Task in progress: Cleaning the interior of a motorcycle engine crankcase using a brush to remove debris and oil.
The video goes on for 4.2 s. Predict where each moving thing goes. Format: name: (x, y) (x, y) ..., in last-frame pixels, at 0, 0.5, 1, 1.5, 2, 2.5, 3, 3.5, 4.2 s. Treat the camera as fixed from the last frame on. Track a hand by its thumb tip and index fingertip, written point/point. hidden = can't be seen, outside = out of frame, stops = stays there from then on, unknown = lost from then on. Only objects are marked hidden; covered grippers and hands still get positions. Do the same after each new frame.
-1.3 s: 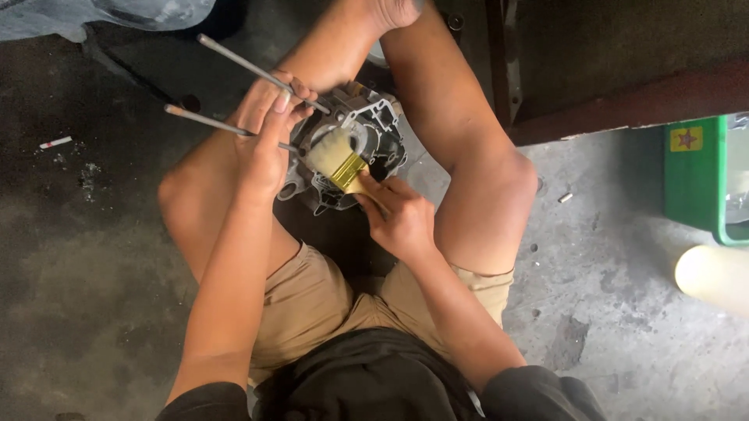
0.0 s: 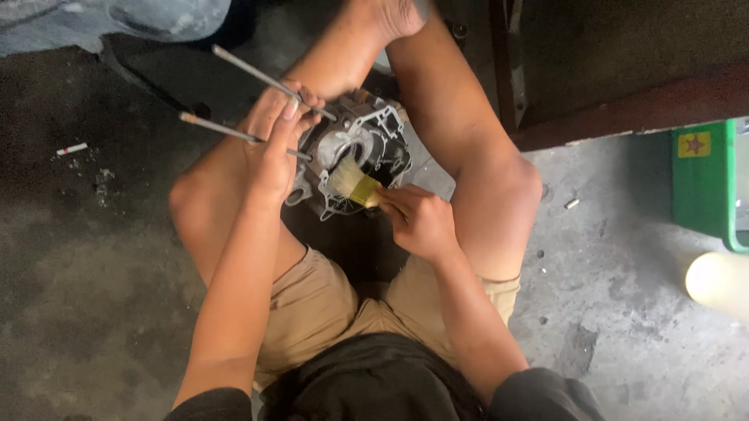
right hand: (384, 202)/(377, 190) (371, 181)/(368, 164) (390, 194)/(383, 182) (393, 186)/(388, 175) (399, 174)/(395, 164) (393, 182)/(387, 163) (378, 182)/(373, 166) (396, 184)/(396, 183) (393, 180)/(397, 165)

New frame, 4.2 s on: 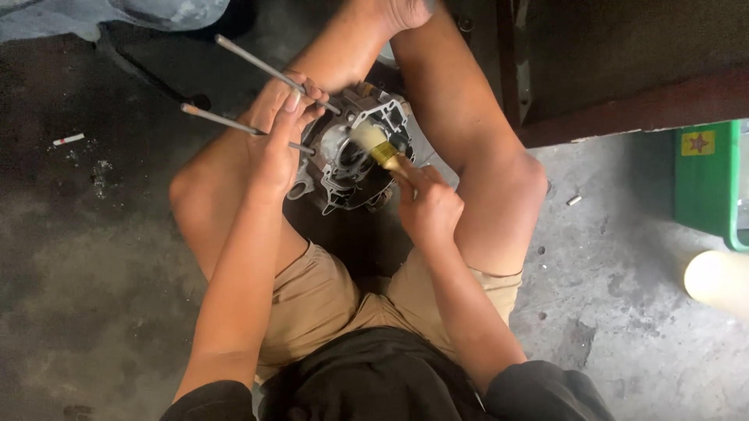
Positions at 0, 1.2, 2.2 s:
right hand: (396, 177)/(400, 161) (387, 178)/(393, 175) (402, 171)/(404, 165)

